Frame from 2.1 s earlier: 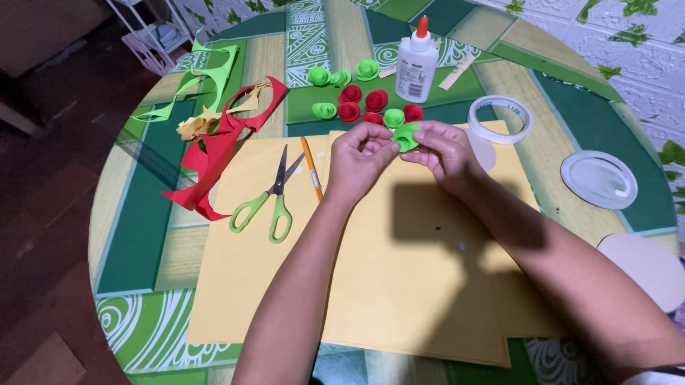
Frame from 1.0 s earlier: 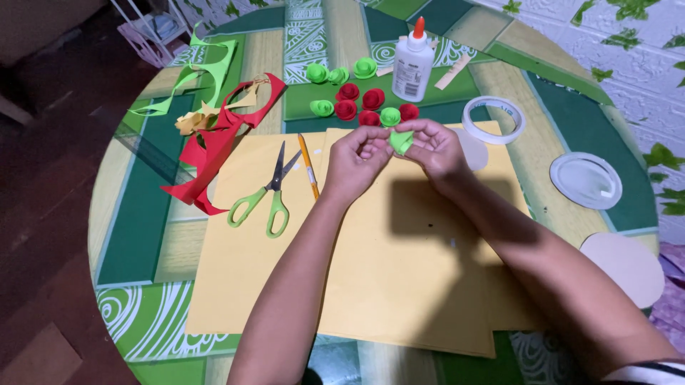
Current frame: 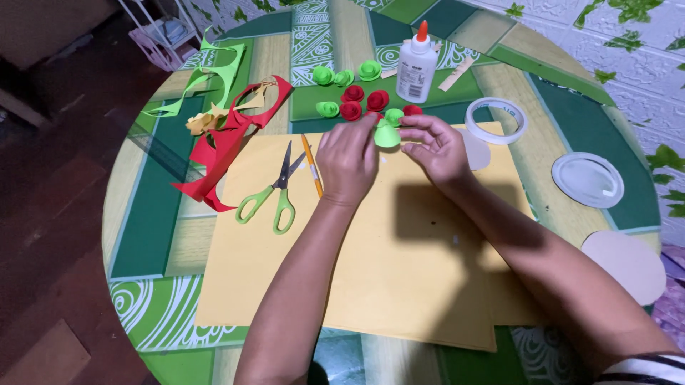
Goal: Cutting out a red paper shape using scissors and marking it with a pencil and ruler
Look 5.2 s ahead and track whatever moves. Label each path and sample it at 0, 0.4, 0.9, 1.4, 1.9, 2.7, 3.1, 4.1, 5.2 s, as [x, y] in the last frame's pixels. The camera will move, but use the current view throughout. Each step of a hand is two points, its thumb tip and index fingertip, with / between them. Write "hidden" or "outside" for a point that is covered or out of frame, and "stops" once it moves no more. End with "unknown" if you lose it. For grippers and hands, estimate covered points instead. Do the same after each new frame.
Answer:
green paper rose: [387, 135] [396, 143] [390, 151] [401, 146] [409, 136] [367, 98] [323, 92] [326, 102] [326, 102]
red paper with cut-outs: [219, 153] [219, 153] [219, 153] [219, 153] [219, 153] [219, 153] [219, 153] [219, 153] [334, 143]
left hand: [371, 127]/[377, 114] [381, 135]/[386, 126] [377, 151]/[379, 141] [379, 145]/[379, 140] [382, 140]/[384, 141] [393, 170]/[395, 171] [397, 167]/[393, 170] [386, 173]/[386, 163] [328, 141]/[312, 131]
right hand: [401, 147]/[404, 118] [398, 146]/[401, 126] [398, 149]/[398, 139] [405, 148]/[403, 148] [408, 146]/[408, 149] [376, 107]/[378, 108] [341, 96]/[337, 99] [446, 158]/[440, 146] [391, 189]/[367, 178]

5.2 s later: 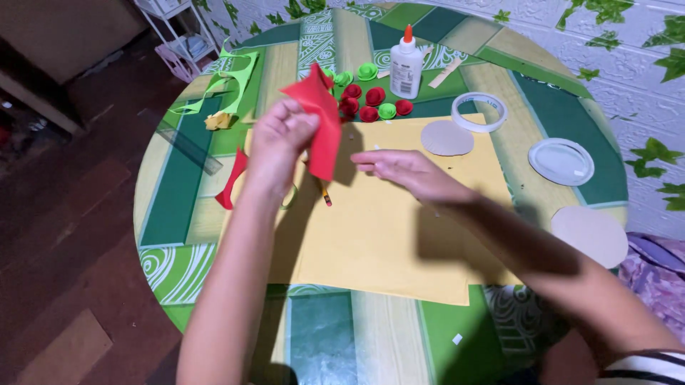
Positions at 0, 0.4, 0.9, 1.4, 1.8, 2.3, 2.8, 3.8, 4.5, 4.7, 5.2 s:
red paper with cut-outs: [321, 120] [364, 172] [351, 168] [383, 179] [390, 174] [362, 200] [344, 201] [351, 198] [349, 197] [349, 197] [361, 185]
left hand: [319, 121]/[305, 113] [360, 175]/[357, 165] [349, 165]/[346, 159] [382, 202]/[375, 184] [380, 240]/[378, 234] [354, 182]/[351, 179] [338, 184]/[337, 183] [266, 163]/[258, 161] [204, 157]/[177, 157] [210, 156]/[197, 160] [188, 193]/[154, 202]
right hand: [374, 164]/[355, 157] [386, 150]/[378, 129] [386, 158]/[377, 172] [383, 159]/[382, 136] [390, 157]/[388, 125] [384, 196]/[367, 161] [406, 182]/[391, 160] [420, 159]/[418, 150] [417, 161]/[422, 159] [408, 188]/[396, 172] [405, 170]/[389, 153]

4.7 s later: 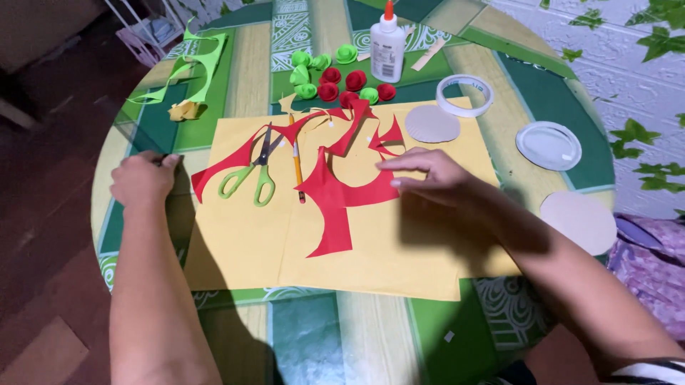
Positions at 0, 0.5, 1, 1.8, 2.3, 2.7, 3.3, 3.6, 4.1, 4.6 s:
red paper with cut-outs: [332, 195] [343, 180] [336, 186] [339, 185] [333, 179] [363, 211] [370, 213] stops
clear plastic ruler: [144, 137] [144, 149] [152, 80] [398, 151] [411, 148] [402, 158] [393, 158] [393, 158] [389, 153] [389, 152]
left hand: [176, 154]/[163, 158] [154, 195]/[116, 206] [162, 117]/[162, 118] [338, 158]/[350, 148] [320, 157]/[320, 146] [341, 205]/[326, 187] [363, 214]/[364, 190] [367, 227]/[361, 201] [372, 217]/[362, 190] [361, 229]/[357, 193]
right hand: [393, 182]/[379, 166] [389, 163]/[372, 146] [421, 135]/[413, 138] [439, 112]/[439, 103] [445, 110]/[440, 101] [428, 122]/[428, 102] [411, 127]/[407, 115] [407, 139]/[407, 119] [393, 175]/[386, 156] [392, 174]/[387, 155]

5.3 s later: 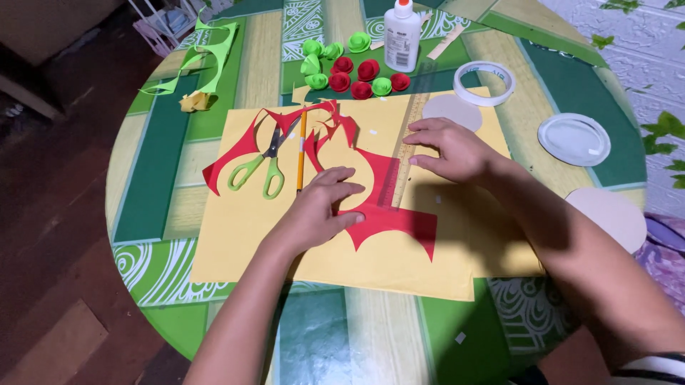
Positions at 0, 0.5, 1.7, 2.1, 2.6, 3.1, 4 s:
red paper with cut-outs: [379, 207] [378, 207] [378, 190] stops
clear plastic ruler: [408, 130] [407, 132] [397, 146] stops
left hand: [357, 220]/[362, 193] [359, 218]/[344, 214] [366, 194]/[355, 194] [362, 194]/[354, 191] [373, 204]/[376, 188] stops
right hand: [412, 160]/[405, 141] [413, 161]/[405, 142] [415, 165]/[397, 162] [417, 163]/[399, 163] [421, 155]/[398, 151] [414, 160]/[403, 154] [423, 143]/[408, 141]

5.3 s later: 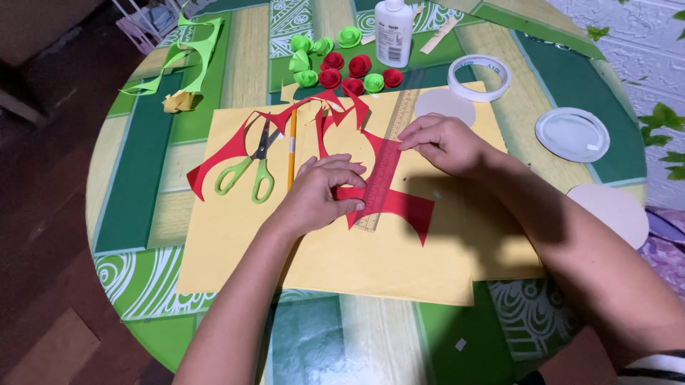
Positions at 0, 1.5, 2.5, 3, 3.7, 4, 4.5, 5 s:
yellow pencil: [291, 149] [291, 149] [291, 149] [291, 149] [291, 133] [284, 126] [272, 128] [342, 149]
left hand: [363, 210]/[364, 190] [363, 209]/[364, 190] [361, 202]/[365, 189] [309, 151]/[313, 147] [291, 157]/[286, 161] [289, 156]/[294, 158] [279, 124]/[284, 118] [346, 149]/[349, 149]
right hand: [415, 145]/[400, 148] [419, 142]/[398, 124] [385, 191]/[393, 150] [384, 189]/[394, 149] [388, 178]/[393, 148] stops

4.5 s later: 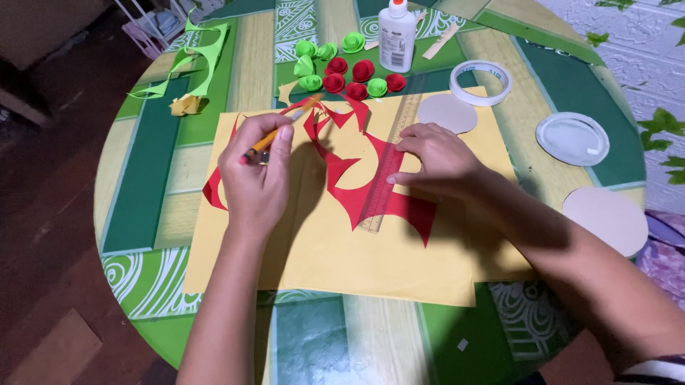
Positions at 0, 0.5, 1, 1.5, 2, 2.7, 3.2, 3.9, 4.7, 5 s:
yellow pencil: [278, 130] [347, 151] [351, 152] [355, 153] [345, 165] [337, 194] [336, 200] [336, 193] [366, 183] [364, 188]
left hand: [286, 126]/[291, 121] [350, 151]/[354, 151] [355, 152]/[358, 151] [362, 151]/[364, 152] [352, 160]/[351, 170] [347, 186]/[339, 205] [350, 189]/[335, 211] [348, 181]/[337, 205] [376, 175]/[374, 187] [376, 179]/[368, 195]
right hand: [392, 180]/[396, 151] [389, 180]/[396, 149] [389, 181]/[395, 150] [389, 180]/[395, 150] [388, 180]/[395, 150] [390, 179]/[396, 149] [390, 179]/[396, 149] [409, 151]/[401, 150] [392, 168]/[398, 153] [390, 174]/[398, 150]

